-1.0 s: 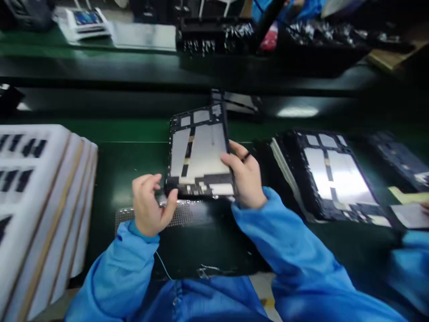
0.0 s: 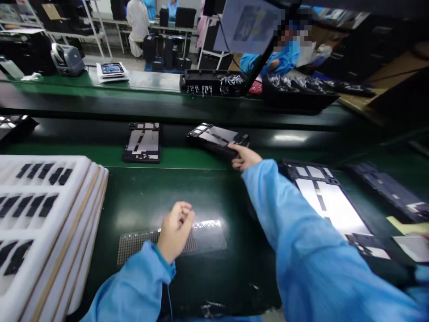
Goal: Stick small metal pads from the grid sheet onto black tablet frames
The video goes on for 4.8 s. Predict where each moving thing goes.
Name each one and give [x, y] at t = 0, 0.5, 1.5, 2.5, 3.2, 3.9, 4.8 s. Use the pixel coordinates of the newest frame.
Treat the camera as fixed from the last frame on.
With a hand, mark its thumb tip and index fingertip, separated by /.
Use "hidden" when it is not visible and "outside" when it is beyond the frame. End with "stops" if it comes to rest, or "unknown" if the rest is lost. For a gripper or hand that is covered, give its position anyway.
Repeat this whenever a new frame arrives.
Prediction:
black tweezers: [251, 173] [363, 317] [216, 226] [229, 233] [226, 231] [251, 254] [256, 231]
black tablet frame: [218, 140] [252, 289] [241, 283] stops
left hand: [202, 211]/[197, 204] [243, 271]/[233, 262] [194, 233]/[189, 235] [194, 234]/[192, 235] [191, 233]/[190, 234] [195, 233]/[190, 235] [195, 233]/[190, 235]
right hand: [223, 148]/[221, 154] [358, 306]/[330, 316] [202, 236]/[201, 234] [211, 247]/[209, 241] [213, 247]/[211, 242] [223, 256]/[220, 250] [241, 236]/[239, 235]

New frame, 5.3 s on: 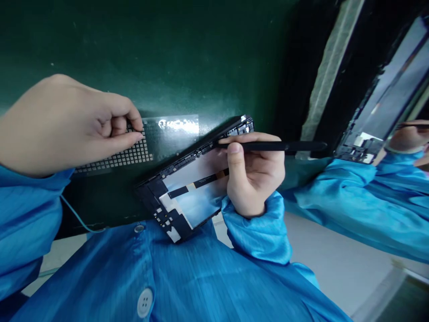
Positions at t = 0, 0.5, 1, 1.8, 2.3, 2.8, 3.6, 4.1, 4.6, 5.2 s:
black tweezers: [271, 146] [180, 134] [234, 111] [280, 127] [182, 139] [311, 168] [291, 206] [316, 203] hidden [400, 143]
black tablet frame: [198, 182] [198, 182] [198, 182] [198, 182] [198, 182] [204, 180] [199, 172] [240, 154] hidden hidden
black tablet frame: [389, 94] [389, 94] [389, 94] [389, 94] [389, 94] [389, 94] [389, 94] [389, 94] [389, 94] [413, 72]
left hand: [139, 133]/[130, 132] [137, 133]/[136, 135] [136, 134]/[134, 137] [139, 137]/[130, 131] [137, 138]/[135, 136] [180, 174]/[142, 154] [185, 204]/[166, 156] [165, 174]/[145, 113] [122, 129]/[107, 94] [349, 106]/[322, 87]
right hand: [229, 146]/[235, 141] [154, 154]/[149, 148] [202, 132]/[199, 132] [204, 146]/[201, 135] [153, 159]/[148, 153] [280, 167]/[278, 165] [265, 197]/[266, 196] [260, 180]/[277, 153] unknown

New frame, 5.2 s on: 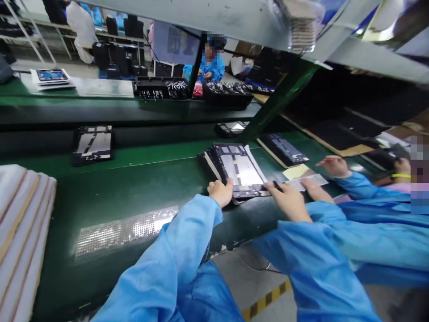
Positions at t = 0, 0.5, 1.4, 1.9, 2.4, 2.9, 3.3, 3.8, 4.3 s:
black tweezers: [278, 187] [264, 213] [165, 201] [185, 240] [181, 218] [164, 201] [190, 226] [188, 231] [166, 202]
black tablet frame: [239, 170] [203, 253] [190, 250] stops
left hand: [237, 182]/[226, 178] [183, 255]/[179, 255] [151, 220]/[150, 224] [151, 220]/[151, 223] [150, 220]/[152, 221] stops
right hand: [262, 178]/[270, 188] [267, 202]/[254, 211] [155, 213]/[156, 209] [178, 247]/[174, 239] [168, 231]/[164, 224] [152, 214]/[157, 210] [182, 232]/[181, 227] [176, 238]/[171, 228] [156, 216]/[157, 213]

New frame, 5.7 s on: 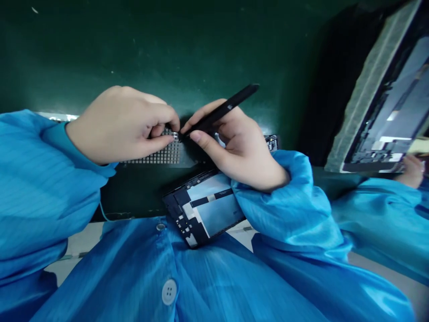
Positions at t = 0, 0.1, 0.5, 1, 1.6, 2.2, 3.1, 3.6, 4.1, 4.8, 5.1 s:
black tweezers: [220, 111] [216, 113] [339, 151] [306, 168] [216, 119] [321, 214] [297, 260] hidden outside outside [214, 120]
black tablet frame: [217, 195] [217, 195] [217, 195] [217, 195] [217, 195] [227, 191] [262, 206] hidden hidden hidden hidden
black tablet frame: hidden hidden hidden hidden hidden hidden outside outside outside [229, 199] [209, 191]
left hand: [168, 134]/[169, 133] [168, 134]/[168, 133] [172, 130]/[171, 129] [170, 131]/[170, 127] [169, 134]/[170, 131] [194, 207]/[186, 172] [231, 233]/[229, 180] [144, 138]/[137, 109] [177, 101]/[172, 111] [228, 180]/[217, 165] [167, 134]/[165, 140]
right hand: [184, 136]/[185, 130] [186, 135]/[184, 131] [285, 143]/[285, 142] [259, 163]/[265, 155] [183, 141]/[181, 137] [293, 208]/[296, 204] [266, 227]/[281, 203] unknown

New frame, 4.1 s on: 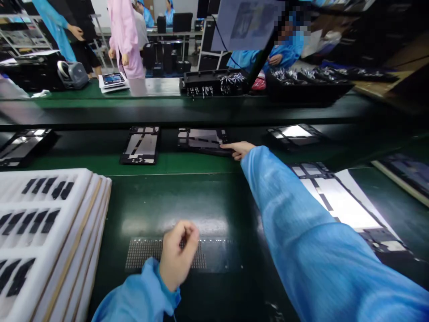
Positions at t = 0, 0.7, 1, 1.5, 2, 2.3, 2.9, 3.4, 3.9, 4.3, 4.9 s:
black tweezers: [204, 170] [315, 278] [223, 233] [224, 237] [249, 261] [247, 288] [247, 253] [228, 243] [255, 283] [239, 249] [240, 241]
black tablet frame: [203, 140] [258, 305] [241, 295] stops
left hand: [201, 228]/[199, 229] [243, 280]/[235, 267] [199, 243]/[197, 247] [197, 242]/[197, 245] [197, 240]/[198, 242] [201, 237]/[197, 242] [206, 241]/[199, 245] stops
right hand: [218, 129]/[220, 130] [288, 284]/[279, 274] [210, 243]/[207, 239] [211, 248]/[208, 247] [229, 275]/[227, 263] [230, 297]/[225, 285] [223, 263]/[220, 254] [214, 254]/[212, 252] [236, 286]/[232, 277] [221, 263]/[217, 256] [227, 249]/[225, 247]

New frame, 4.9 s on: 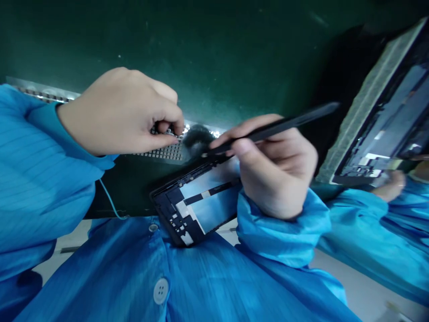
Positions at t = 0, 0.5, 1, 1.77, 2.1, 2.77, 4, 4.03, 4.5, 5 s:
black tweezers: [271, 130] [297, 166] [228, 147] [309, 155] [321, 162] [225, 153] [324, 232] [322, 242] outside hidden
black tablet frame: [210, 191] [210, 191] [210, 191] [210, 191] [210, 191] [210, 191] hidden hidden [406, 103] outside
left hand: [183, 127]/[169, 135] [186, 129]/[169, 134] [181, 130]/[170, 135] [195, 133]/[162, 127] [170, 136]/[165, 132] [185, 127]/[165, 126] unknown
right hand: [227, 142]/[223, 140] [247, 158]/[252, 153] [189, 158]/[188, 149] [261, 150]/[265, 146] [251, 156]/[259, 148] [194, 160]/[192, 156] [293, 214]/[294, 214] [285, 217]/[284, 219] outside unknown

